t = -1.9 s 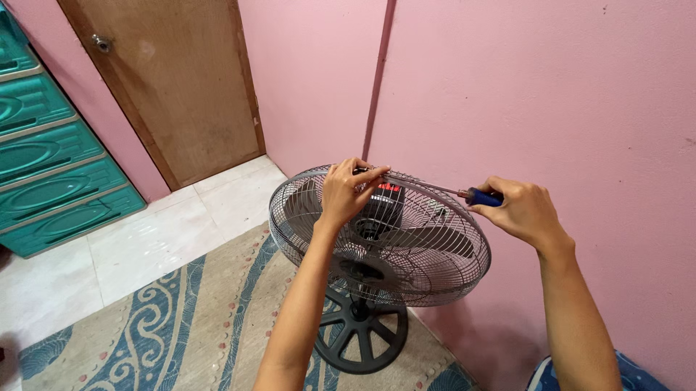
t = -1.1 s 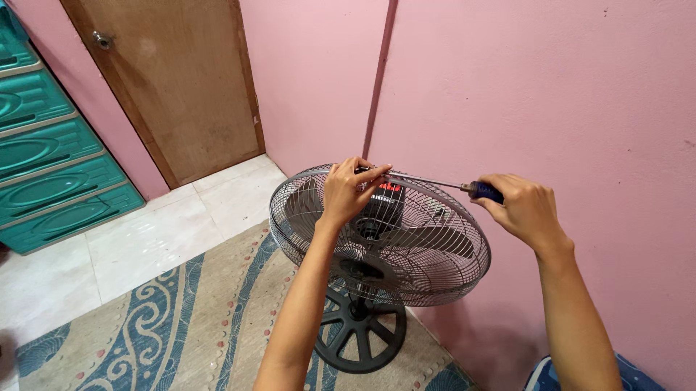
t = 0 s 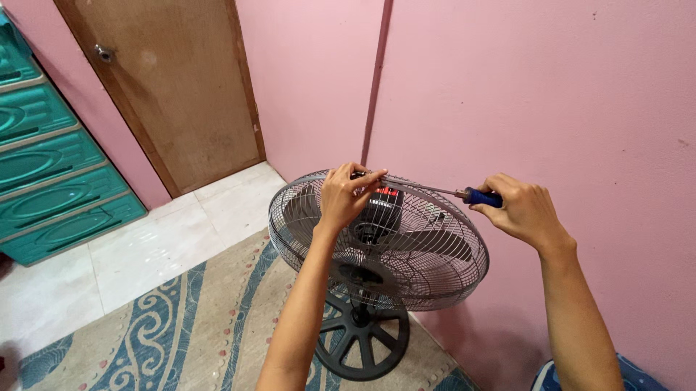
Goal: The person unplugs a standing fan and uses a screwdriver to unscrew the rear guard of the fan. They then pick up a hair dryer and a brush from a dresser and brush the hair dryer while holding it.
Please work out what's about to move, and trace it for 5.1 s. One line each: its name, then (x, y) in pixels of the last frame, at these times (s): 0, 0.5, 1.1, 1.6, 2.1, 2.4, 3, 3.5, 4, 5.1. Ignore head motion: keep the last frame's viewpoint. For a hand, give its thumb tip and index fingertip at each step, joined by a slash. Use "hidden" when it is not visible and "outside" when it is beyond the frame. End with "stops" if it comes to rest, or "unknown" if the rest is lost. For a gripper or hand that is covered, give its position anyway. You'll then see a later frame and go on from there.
blue-handled screwdriver: (454, 192) (450, 195) (446, 200) (449, 194) (443, 203) (445, 195) (449, 196) (447, 186) (448, 198) (449, 198)
left hand: (379, 185)/(384, 171) (376, 184)/(382, 171) (376, 183)/(379, 171) (376, 183)/(380, 171) (375, 183)/(381, 170) (375, 184)/(379, 167) (376, 184)/(381, 169) (376, 183)/(376, 159) (378, 182)/(379, 164) (378, 186)/(381, 171)
right hand: (474, 208)/(485, 197) (470, 210)/(478, 200) (461, 213)/(464, 198) (468, 208)/(471, 194) (460, 224)/(461, 202) (465, 213)/(470, 197) (469, 213)/(469, 199) (470, 200)/(470, 182) (468, 215)/(464, 198) (471, 216)/(474, 205)

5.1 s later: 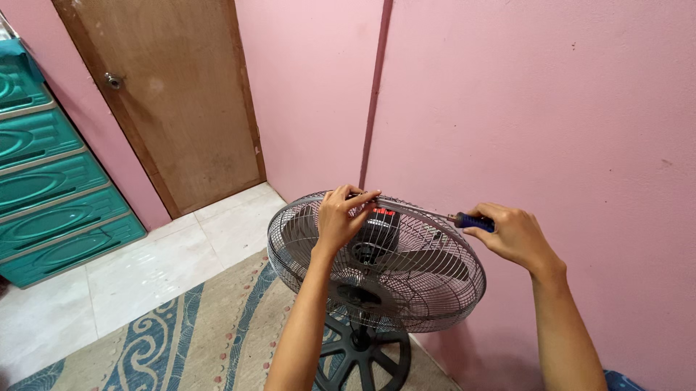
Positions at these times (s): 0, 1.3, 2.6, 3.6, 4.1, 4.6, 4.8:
left hand: (375, 205)/(378, 191) (374, 205)/(378, 191) (375, 206)/(378, 186) (374, 205)/(377, 186) (374, 203)/(373, 181) (373, 203)/(371, 177) (374, 204)/(378, 188)

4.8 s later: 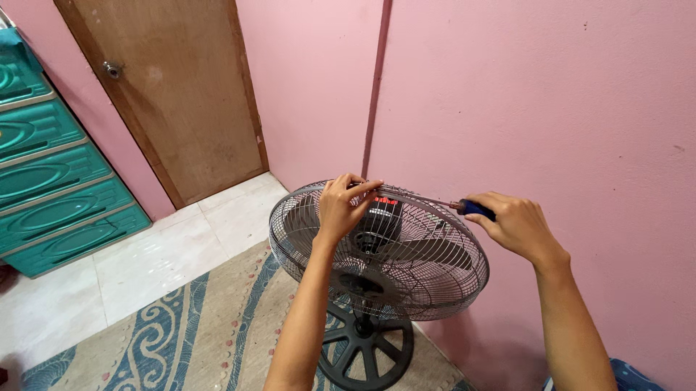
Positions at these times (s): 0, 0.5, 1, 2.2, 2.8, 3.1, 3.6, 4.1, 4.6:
left hand: (377, 194)/(381, 178) (377, 193)/(368, 160) (379, 192)/(373, 166) (379, 195)/(378, 172) (378, 193)/(382, 180) (379, 193)/(376, 166) (377, 191)/(376, 168) (379, 193)/(380, 176) (378, 193)/(380, 178)

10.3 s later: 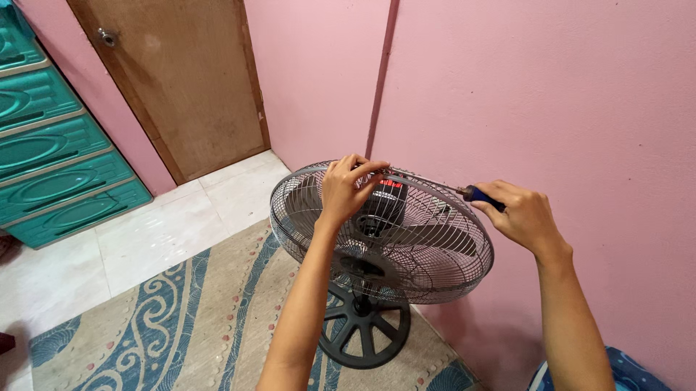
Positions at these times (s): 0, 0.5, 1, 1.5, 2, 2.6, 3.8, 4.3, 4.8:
blue-handled screwdriver: (454, 189) (467, 204) (389, 317) outside outside outside (279, 381) (254, 381) (188, 298)
white scrub brush with blue bristles: hidden hidden (296, 310) (296, 310) (296, 310) (296, 310) (314, 329) (266, 347) (218, 273)
left hand: (383, 177)/(385, 163) (378, 176)/(366, 150) (388, 317)/(388, 305) (314, 381)/(330, 380) (310, 376)/(317, 382) (291, 380)/(288, 377) (285, 385)/(280, 377) (264, 380)/(257, 381) unknown
right hand: (474, 202)/(475, 188) (483, 225)/(486, 211) (401, 330)/(397, 314) outside outside/(310, 385) outside (309, 341)/(312, 332) (269, 375)/(276, 351) (218, 280)/(220, 259)

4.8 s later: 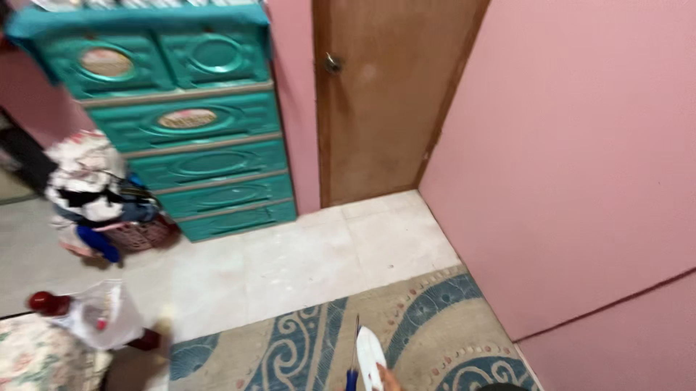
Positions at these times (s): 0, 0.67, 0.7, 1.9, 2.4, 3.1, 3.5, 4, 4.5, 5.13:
blue-handled screwdriver: (331, 374) (275, 192) (266, 176) outside outside outside outside outside outside outside
white scrub brush with blue bristles: (371, 358) (334, 190) (330, 180) outside outside outside outside outside stops
right hand: (369, 367)/(374, 337) (344, 200)/(348, 182) (341, 189)/(344, 172) outside outside outside outside outside outside outside

